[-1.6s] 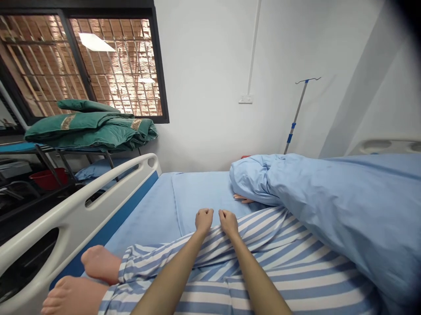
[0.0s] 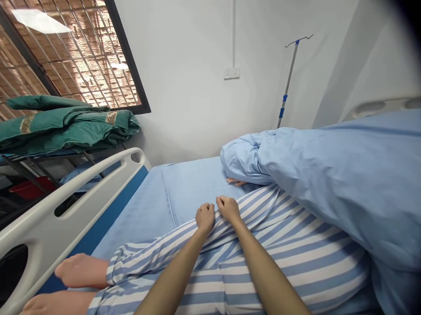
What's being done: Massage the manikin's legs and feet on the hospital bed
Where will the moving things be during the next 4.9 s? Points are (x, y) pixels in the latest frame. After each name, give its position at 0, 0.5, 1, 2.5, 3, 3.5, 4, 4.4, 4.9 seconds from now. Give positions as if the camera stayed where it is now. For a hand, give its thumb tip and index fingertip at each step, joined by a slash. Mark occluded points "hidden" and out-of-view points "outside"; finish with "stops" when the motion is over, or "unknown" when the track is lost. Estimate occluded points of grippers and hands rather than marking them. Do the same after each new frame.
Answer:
left hand: (211, 203)/(213, 211) (212, 205)/(213, 211) (213, 208)/(213, 213) (216, 207)/(217, 211) (217, 207)/(217, 211) (224, 198)/(225, 205) (224, 200)/(225, 204) (223, 196)/(224, 200) (226, 202)/(227, 205)
right hand: (218, 197)/(220, 206) (215, 200)/(219, 209) (224, 191)/(228, 200) (225, 192)/(227, 201) (226, 194)/(228, 202) (227, 193)/(228, 201) (227, 193)/(228, 202) (229, 191)/(230, 201) (229, 190)/(232, 201)

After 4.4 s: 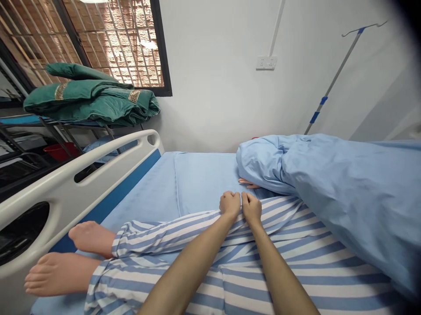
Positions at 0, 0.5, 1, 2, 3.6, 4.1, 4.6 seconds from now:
left hand: (236, 198)/(235, 202) (238, 205)/(237, 208) (238, 207)/(238, 209) (244, 200)/(245, 206) unknown
right hand: (244, 194)/(242, 204) (244, 194)/(245, 206) (250, 192)/(252, 203) (254, 190)/(253, 201) (72, 294)/(117, 286) (31, 281)/(35, 292) (39, 234)/(66, 245)

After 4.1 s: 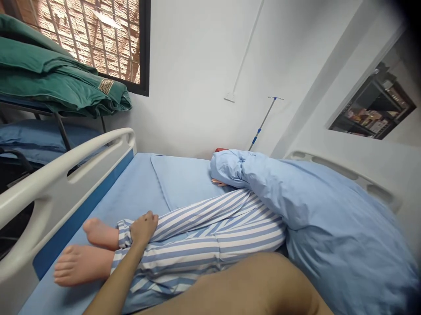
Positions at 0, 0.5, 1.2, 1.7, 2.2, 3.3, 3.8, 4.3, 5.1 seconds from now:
right hand: (58, 271)/(74, 275) (113, 211)/(130, 219) (154, 204)/(153, 214) (156, 203)/(153, 213) (148, 205)/(149, 215) (154, 207)/(153, 218) (154, 203)/(156, 213) (161, 204)/(160, 213) (163, 204)/(163, 214)

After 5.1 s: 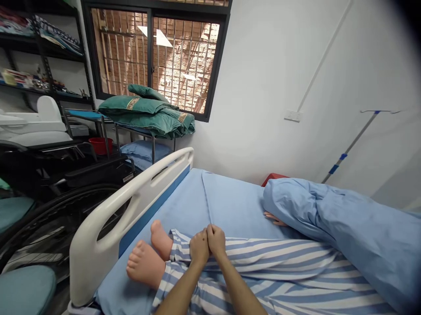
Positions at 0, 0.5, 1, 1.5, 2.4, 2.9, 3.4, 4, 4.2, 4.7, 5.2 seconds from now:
left hand: (207, 235)/(208, 233) (208, 234)/(209, 234) (207, 225)/(207, 230) (210, 231)/(210, 234) (212, 234)/(210, 234) (217, 225)/(216, 230) (220, 232)/(218, 234) (219, 233)/(219, 235) (219, 233)/(218, 236) (223, 227)/(221, 231) (224, 231)/(221, 232)
right hand: (211, 225)/(210, 236) (212, 225)/(210, 235) (215, 223)/(214, 234) (215, 224)/(213, 234) (218, 228)/(219, 235) (223, 223)/(222, 232) (225, 222)/(224, 233) (225, 222)/(223, 233) (225, 222)/(223, 232) (230, 221)/(226, 232) (231, 217)/(233, 228)

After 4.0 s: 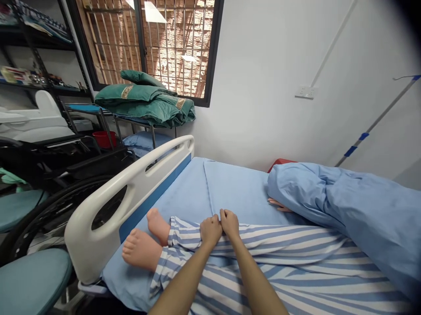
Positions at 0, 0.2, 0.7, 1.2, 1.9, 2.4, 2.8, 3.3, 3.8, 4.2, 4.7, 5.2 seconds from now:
left hand: (218, 222)/(217, 224) (217, 222)/(217, 224) (221, 216)/(220, 219) (222, 220)/(220, 220) (230, 211)/(229, 214) (234, 217)/(233, 223) (235, 219)/(233, 222) (235, 220)/(234, 224) (249, 213)/(249, 219) (249, 218)/(247, 221) (252, 219)/(250, 225) (252, 219)/(250, 226)
right hand: (223, 211)/(222, 222) (224, 211)/(222, 221) (228, 210)/(225, 220) (229, 206)/(231, 216) (238, 212)/(238, 222) (240, 211)/(240, 221) (243, 211)/(245, 222) (243, 218)/(243, 225) (256, 213)/(251, 221) (256, 213)/(254, 223) (259, 211)/(260, 221) (265, 215)/(262, 223)

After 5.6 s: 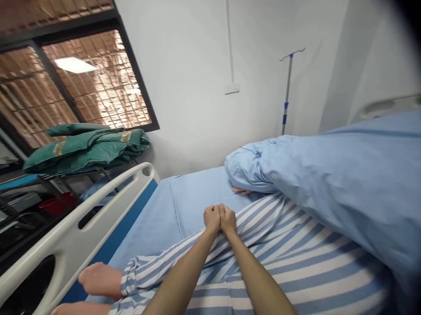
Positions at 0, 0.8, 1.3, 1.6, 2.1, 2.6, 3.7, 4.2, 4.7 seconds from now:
left hand: (216, 208)/(219, 216) (218, 213)/(221, 220) (223, 211)/(221, 219) (225, 202)/(226, 210) (225, 207)/(227, 214) (226, 209)/(228, 216) (235, 204)/(237, 209) (237, 208)/(239, 212) (210, 226)/(210, 235)
right hand: (221, 205)/(217, 213) (228, 196)/(227, 207) (227, 202)/(226, 210) (230, 200)/(226, 208) (227, 203)/(226, 212) (233, 198)/(235, 208) (238, 196)/(239, 206) (244, 191)/(243, 197) (244, 195)/(245, 200)

